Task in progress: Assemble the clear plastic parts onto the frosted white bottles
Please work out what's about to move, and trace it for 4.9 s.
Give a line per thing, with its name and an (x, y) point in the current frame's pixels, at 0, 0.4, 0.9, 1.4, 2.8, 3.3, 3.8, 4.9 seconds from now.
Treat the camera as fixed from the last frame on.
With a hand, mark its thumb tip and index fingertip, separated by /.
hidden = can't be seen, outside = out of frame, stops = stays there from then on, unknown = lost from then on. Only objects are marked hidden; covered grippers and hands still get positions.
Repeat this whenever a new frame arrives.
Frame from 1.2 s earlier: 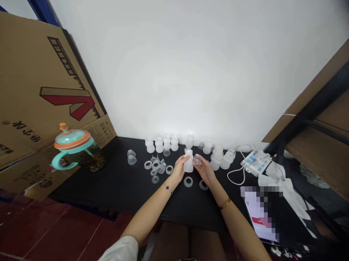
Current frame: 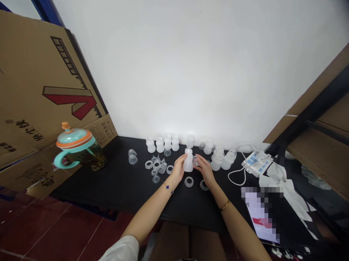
clear dome cap: (196, 161) (196, 161) (196, 161) (201, 158) stops
left hand: (187, 154)/(188, 154) (187, 154)/(188, 154) (187, 154)/(188, 153) (191, 156)/(191, 155) (199, 165)/(197, 159) stops
right hand: (198, 158)/(195, 155) (198, 158)/(195, 156) (197, 158)/(195, 156) (204, 156)/(203, 152) (208, 155)/(212, 151) (206, 156)/(208, 152) stops

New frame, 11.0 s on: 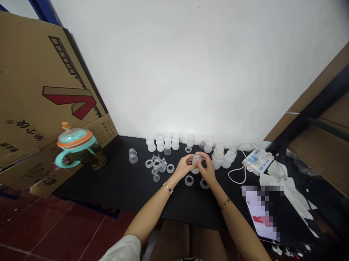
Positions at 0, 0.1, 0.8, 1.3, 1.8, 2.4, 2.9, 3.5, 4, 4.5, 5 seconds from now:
frosted white bottle: (196, 166) (196, 166) (195, 166) (195, 166) (195, 167) (196, 166) (197, 166) (193, 166) (192, 166) (197, 167) (239, 150)
clear dome cap: (197, 157) (197, 157) (197, 158) (196, 158) (196, 158) (196, 159) (197, 159) (191, 151) (191, 152) (201, 157) (260, 159)
left hand: (200, 165)/(198, 158) (200, 165)/(198, 157) (200, 165)/(198, 157) (199, 164)/(198, 156) (198, 165)/(198, 157) (200, 165)/(198, 157) (201, 166)/(198, 157) (192, 154)/(194, 154) (193, 156)/(193, 156) (202, 166)/(199, 156) (205, 169)/(201, 158)
right hand: (198, 160)/(198, 154) (198, 160)/(198, 154) (197, 160)/(197, 154) (198, 160)/(198, 154) (197, 160)/(197, 156) (200, 159)/(197, 155) (203, 156)/(198, 157) (203, 154)/(201, 147) (197, 157)/(196, 154) (199, 158)/(200, 153) (255, 159)/(261, 153)

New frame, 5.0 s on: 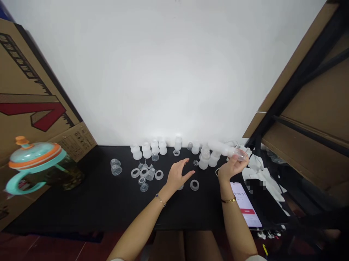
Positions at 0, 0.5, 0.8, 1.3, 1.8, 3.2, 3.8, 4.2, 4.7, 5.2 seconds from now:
frosted white bottle: (222, 149) (218, 165) (214, 169) stops
clear dome cap: (240, 154) (224, 155) (216, 156) (217, 157) (219, 159) stops
left hand: (193, 171)/(189, 159) (192, 170)/(189, 161) (192, 169)/(189, 161) (192, 170)/(189, 162) (192, 170)/(190, 163) (183, 169)/(185, 170) stops
right hand: (235, 155)/(241, 149) (219, 153)/(223, 152) (212, 157)/(214, 154) (213, 159)/(219, 157) (213, 160)/(220, 158) (184, 166)/(187, 174) (183, 167)/(186, 175) (184, 166)/(185, 170) (197, 168)/(193, 164) (197, 166)/(194, 166)

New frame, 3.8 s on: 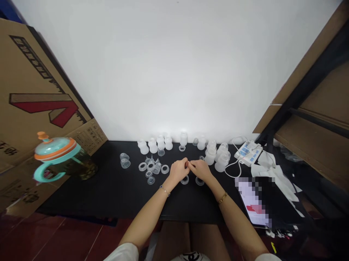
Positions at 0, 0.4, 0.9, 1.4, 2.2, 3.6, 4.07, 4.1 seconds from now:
clear screw ring: (184, 180) (184, 180) (184, 180) (184, 180) (184, 180) (187, 170) (186, 162) (186, 162)
clear silicone nipple: (201, 158) (201, 158) hidden hidden (190, 159) (193, 156) stops
left hand: (187, 165)/(187, 167) (188, 164)/(187, 166) (187, 164)/(187, 166) (189, 164)/(188, 166) (189, 183)/(188, 173) (189, 174)/(188, 170) (189, 165)/(187, 162) (189, 164)/(186, 161)
right hand: (189, 162)/(191, 170) (190, 161)/(191, 165) (202, 164)/(199, 160) (203, 162)/(200, 162) (194, 158)/(190, 159) (194, 155)/(193, 153) stops

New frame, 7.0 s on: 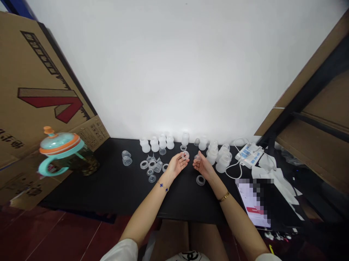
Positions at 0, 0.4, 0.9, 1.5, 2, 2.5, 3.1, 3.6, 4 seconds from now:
clear silicone nipple: (197, 158) (197, 158) (197, 158) (194, 153) (191, 154) stops
left hand: (182, 153)/(185, 154) (182, 153)/(185, 154) (182, 153)/(186, 155) (183, 154)/(185, 153) (187, 154)/(184, 152) (193, 160)/(188, 154) (192, 160)/(189, 156) (192, 159)/(190, 155) (191, 157)/(190, 155)
right hand: (198, 151)/(196, 158) (197, 153)/(197, 158) (197, 154)/(196, 157) (196, 153)/(194, 152) (193, 155)/(192, 155) stops

